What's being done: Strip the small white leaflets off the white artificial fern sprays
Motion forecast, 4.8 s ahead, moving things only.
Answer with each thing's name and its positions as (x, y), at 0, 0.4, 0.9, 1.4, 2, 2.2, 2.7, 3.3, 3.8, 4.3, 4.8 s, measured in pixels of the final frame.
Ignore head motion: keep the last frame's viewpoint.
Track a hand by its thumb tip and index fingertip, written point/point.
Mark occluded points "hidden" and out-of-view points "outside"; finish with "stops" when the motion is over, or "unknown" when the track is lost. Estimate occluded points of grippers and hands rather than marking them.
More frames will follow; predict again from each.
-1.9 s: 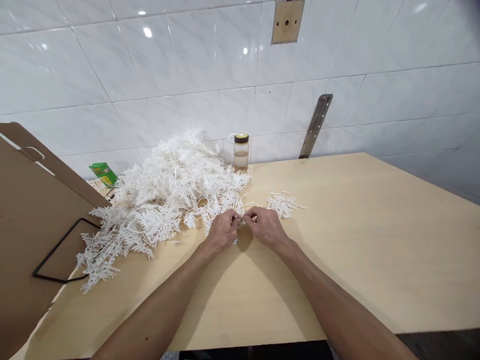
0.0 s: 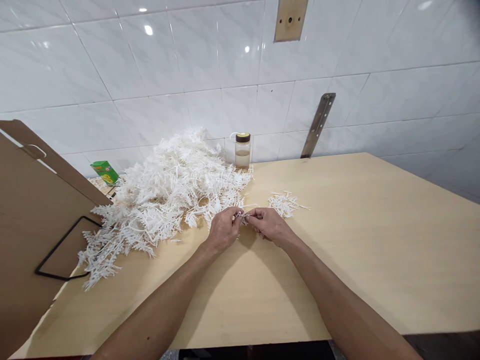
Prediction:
left hand: (239, 217)/(243, 213) (240, 215)/(240, 217) (240, 215)/(242, 218) (239, 218)/(235, 226) (241, 217)/(238, 225) (240, 217)/(239, 224) (239, 215)/(236, 222) (239, 218)/(238, 225) (239, 216)/(235, 224) (240, 216)/(237, 224) (240, 216)/(240, 224)
right hand: (246, 219)/(247, 223) (247, 215)/(245, 218) (247, 217)/(248, 222) (249, 215)/(246, 219) (282, 196)/(284, 193) (256, 203)/(254, 203) (247, 212)/(248, 217) (248, 217)/(246, 221) (278, 197)/(279, 199) (246, 212)/(245, 216) (247, 219)/(245, 225)

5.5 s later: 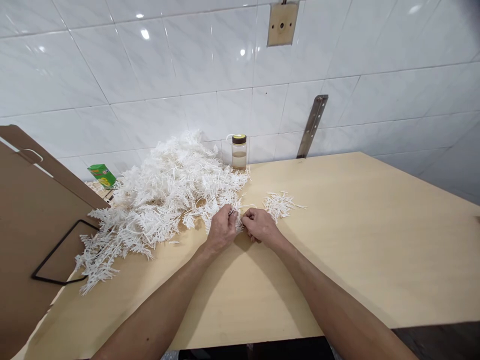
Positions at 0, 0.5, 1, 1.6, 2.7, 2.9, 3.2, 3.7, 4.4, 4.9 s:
white artificial fern spray: (238, 220) (237, 219) (237, 217) (237, 218) (234, 217) (238, 217) (250, 219) (257, 206) (251, 226) (237, 229)
left hand: (235, 214)/(233, 221) (237, 212)/(232, 221) (236, 213)/(232, 222) (237, 213)/(233, 222) (234, 207)/(232, 215) (240, 212)/(240, 216) (253, 227)/(253, 229) (255, 228)/(260, 222) (252, 227)/(246, 228) (241, 213)/(237, 224)
right hand: (243, 222)/(244, 224) (245, 217)/(249, 217) (273, 192)/(274, 200) (245, 212)/(244, 220) (282, 193)/(287, 192) (268, 197)/(269, 200) (251, 209)/(253, 209) (265, 197)/(264, 198) (262, 198)/(263, 198) (255, 204)/(253, 204)

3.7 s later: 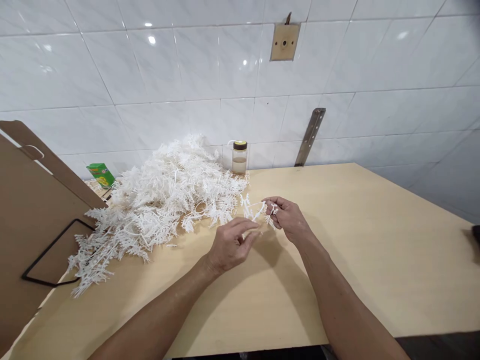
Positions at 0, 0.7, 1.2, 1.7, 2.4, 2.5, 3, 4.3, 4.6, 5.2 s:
white artificial fern spray: (257, 211) (250, 231) (236, 234) (232, 228) (234, 229) (234, 230) (237, 223) stops
left hand: (255, 233)/(259, 228) (251, 232)/(245, 233) (241, 218)/(236, 228) (238, 216)/(232, 221) (237, 214)/(233, 221) (237, 214)/(231, 220) (235, 216)/(233, 218) (241, 227)/(235, 229) (240, 218)/(234, 226) (241, 219)/(233, 226)
right hand: (265, 203)/(263, 204) (262, 204)/(263, 204) (255, 209)/(252, 209) (252, 211)/(252, 215) (243, 224)/(246, 225) (245, 222)/(247, 224) (241, 218)/(245, 222) (242, 221)/(241, 218) stops

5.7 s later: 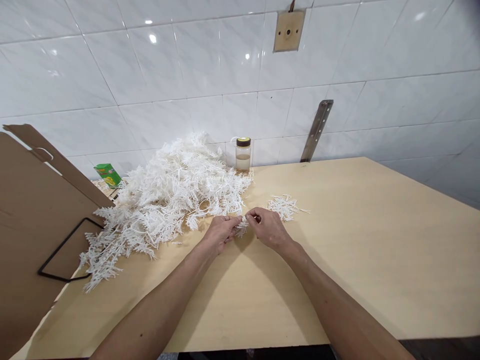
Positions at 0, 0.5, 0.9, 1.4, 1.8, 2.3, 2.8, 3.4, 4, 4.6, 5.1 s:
right hand: (249, 216)/(247, 220) (247, 217)/(244, 219) (246, 217)/(243, 220) (256, 211)/(254, 211) (243, 216)/(241, 221) (244, 217)/(244, 221) (251, 218)/(251, 220) (251, 211)/(250, 212) (245, 218)/(243, 221) (256, 217)/(255, 219) (259, 210)/(256, 211)

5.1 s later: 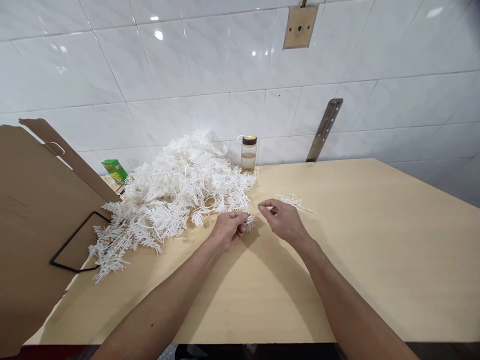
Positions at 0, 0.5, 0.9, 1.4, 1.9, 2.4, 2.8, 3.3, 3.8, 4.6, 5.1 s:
left hand: (252, 215)/(248, 219) (251, 213)/(247, 221) (249, 218)/(247, 223) (245, 217)/(247, 221) (243, 211)/(240, 216) (249, 211)/(245, 217) (248, 213)/(245, 218) (247, 216)/(245, 220) (251, 212)/(245, 218) (247, 210)/(244, 217) (250, 214)/(249, 218)
right hand: (264, 208)/(262, 209) (252, 220)/(251, 223) (253, 223)/(252, 229) (251, 220)/(252, 225) (269, 210)/(266, 214) (249, 216)/(247, 218) (249, 221)/(248, 225) (250, 222)/(252, 230) (272, 206)/(272, 210) (250, 218)/(249, 223) (276, 205)/(274, 206)

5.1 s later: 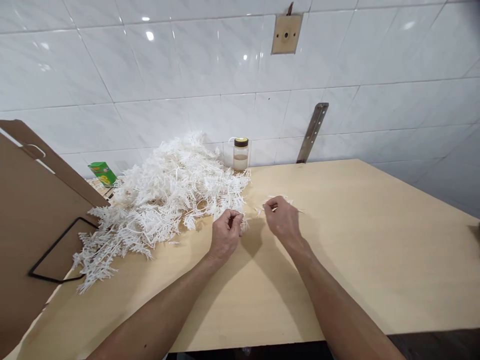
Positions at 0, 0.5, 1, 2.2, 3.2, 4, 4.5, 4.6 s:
white artificial fern spray: (243, 222) (252, 212) (249, 216) (249, 214) (243, 218) stops
left hand: (242, 215)/(241, 220) (245, 220)/(248, 224) (243, 217)/(241, 218) (249, 219)/(246, 229) (241, 212)/(237, 217) (240, 213)/(237, 206) (238, 220)/(241, 209) (239, 220)/(240, 207)
right hand: (268, 206)/(266, 207) (249, 211)/(258, 221) (251, 206)/(246, 213) (251, 206)/(256, 213) (243, 217)/(244, 221) (246, 214)/(245, 214) stops

